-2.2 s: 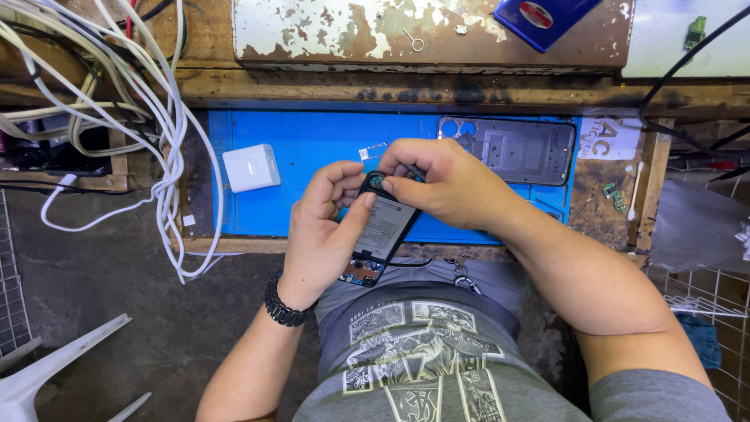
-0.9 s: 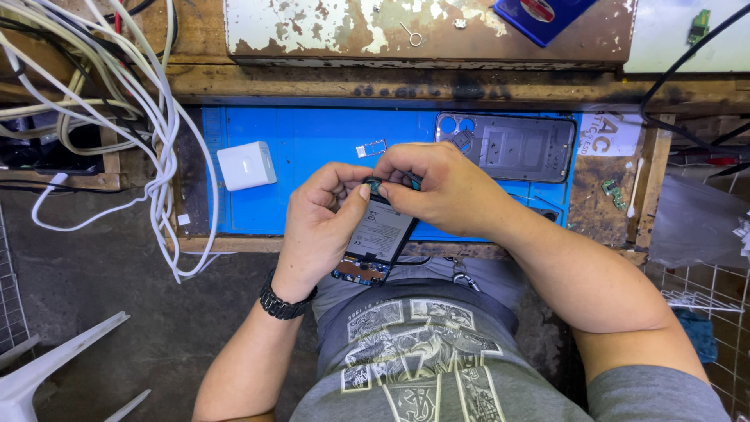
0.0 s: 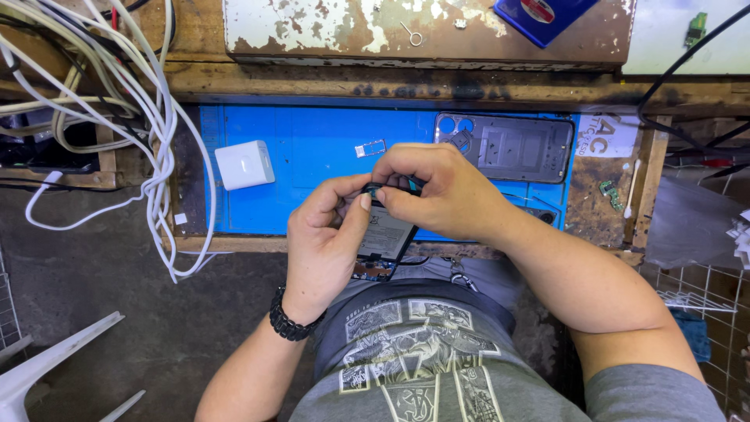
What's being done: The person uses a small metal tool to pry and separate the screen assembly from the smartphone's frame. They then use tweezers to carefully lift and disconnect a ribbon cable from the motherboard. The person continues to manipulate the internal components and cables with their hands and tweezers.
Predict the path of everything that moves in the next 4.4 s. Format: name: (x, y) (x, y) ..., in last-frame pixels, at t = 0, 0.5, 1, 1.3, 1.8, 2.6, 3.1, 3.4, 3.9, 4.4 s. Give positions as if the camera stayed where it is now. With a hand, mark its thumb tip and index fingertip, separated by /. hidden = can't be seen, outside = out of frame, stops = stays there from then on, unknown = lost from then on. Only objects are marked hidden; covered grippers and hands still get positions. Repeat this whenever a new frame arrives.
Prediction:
opened smartphone with exposed battery: (383, 232) (386, 235) (386, 237) (387, 237) (391, 238) (396, 232) (399, 232) (400, 234) stops
left hand: (367, 199)/(372, 177) (372, 206)/(375, 182) (373, 207)/(375, 185) (372, 206)/(376, 186) (375, 209)/(379, 189) (381, 214)/(385, 203) (385, 215)/(386, 205) (384, 213)/(386, 206) (386, 211)/(381, 210) (390, 210)/(383, 211)
right hand: (381, 198)/(381, 185) (384, 203)/(387, 188) (385, 207)/(386, 191) (384, 206)/(388, 190) (386, 208)/(392, 193) (395, 205)/(392, 192) (398, 202)/(397, 190) (398, 204)/(400, 192) (395, 209)/(398, 196) (397, 213)/(400, 199)

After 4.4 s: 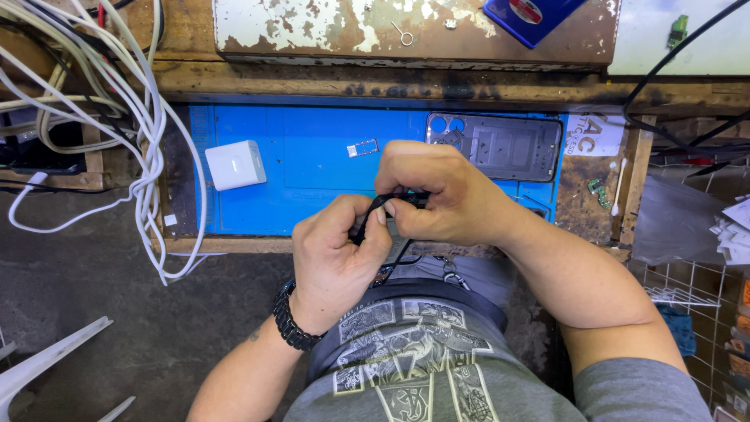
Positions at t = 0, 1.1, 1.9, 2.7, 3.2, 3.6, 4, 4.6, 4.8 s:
opened smartphone with exposed battery: (395, 237) (393, 241) (392, 247) (389, 255) (394, 286) stops
left hand: (383, 210)/(376, 211) (378, 217)/(376, 214) (378, 218)/(376, 217) (376, 230)/(395, 204) (395, 264)/(395, 232) (397, 271)/(397, 247) (399, 272)/(399, 247) (392, 274)/(400, 242) (384, 267)/(398, 244)
right hand: (390, 212)/(393, 198) (391, 215)/(391, 202) (389, 217)/(391, 206) (394, 220)/(383, 202) (393, 258)/(388, 241) (396, 266)/(389, 256) (397, 263)/(390, 252) (404, 270)/(394, 261) (405, 268)/(393, 258)

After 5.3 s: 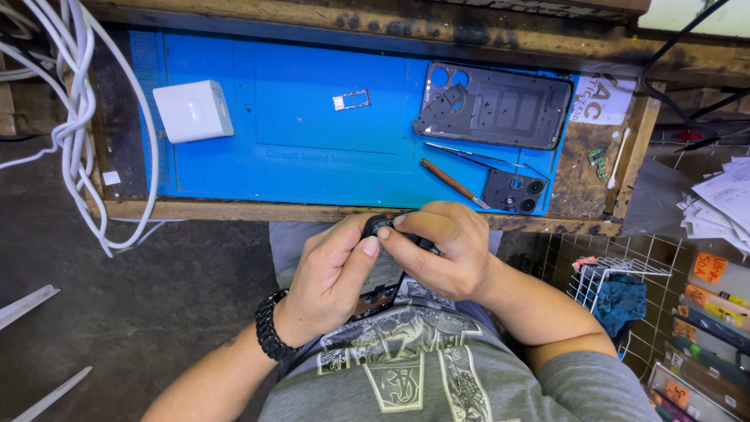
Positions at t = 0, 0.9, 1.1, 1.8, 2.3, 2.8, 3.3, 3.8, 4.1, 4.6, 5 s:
opened smartphone with exposed battery: (383, 266) (383, 269) (383, 269) (384, 270) (384, 269) (386, 270) (389, 271) (390, 272) (384, 263) (356, 255) (341, 253)
small silver metal pry tool: hidden hidden hidden hidden hidden hidden (433, 255) (430, 252) (431, 244) (424, 215) (419, 191)
left hand: (373, 239)/(389, 220) (373, 235)/(382, 226) (373, 236)/(383, 225) (377, 239)/(389, 226) (373, 238)/(386, 228) (377, 242)/(382, 237) (385, 249)/(381, 249) (381, 247)/(382, 245) (379, 244)/(381, 215) (355, 238)/(331, 193) (337, 235)/(309, 193)
right hand: (394, 243)/(382, 232) (397, 246)/(382, 234) (397, 245)/(381, 232) (396, 248)/(384, 235) (403, 252)/(392, 236) (395, 238)/(397, 217) (387, 248)/(392, 231) (385, 246)/(395, 235) (386, 239)/(380, 215) (391, 182)/(386, 158) (373, 188)/(354, 169)

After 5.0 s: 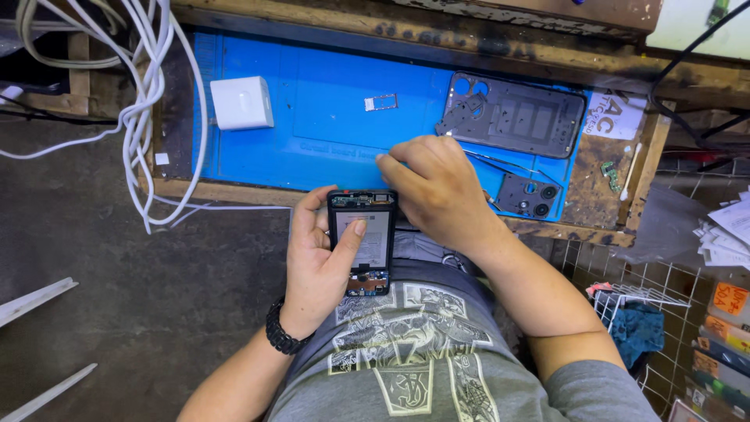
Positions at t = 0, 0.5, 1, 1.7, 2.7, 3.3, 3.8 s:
opened smartphone with exposed battery: (362, 243) (369, 252) (381, 260) (363, 218) (350, 177) (360, 171) (366, 170)
small silver metal pry tool: (438, 178) (432, 152) stops
left hand: (360, 225)/(337, 188) (366, 234)/(341, 190) (377, 247)/(367, 226) (349, 202)/(321, 175) (326, 178)/(290, 151) (340, 170)/(304, 144) (345, 166)/(309, 138)
right hand: (395, 181)/(380, 160) (380, 221)/(370, 198) (389, 236)/(387, 225) (411, 233)/(409, 193) (392, 218)/(407, 167) (387, 211)/(391, 180) (388, 212)/(391, 177)

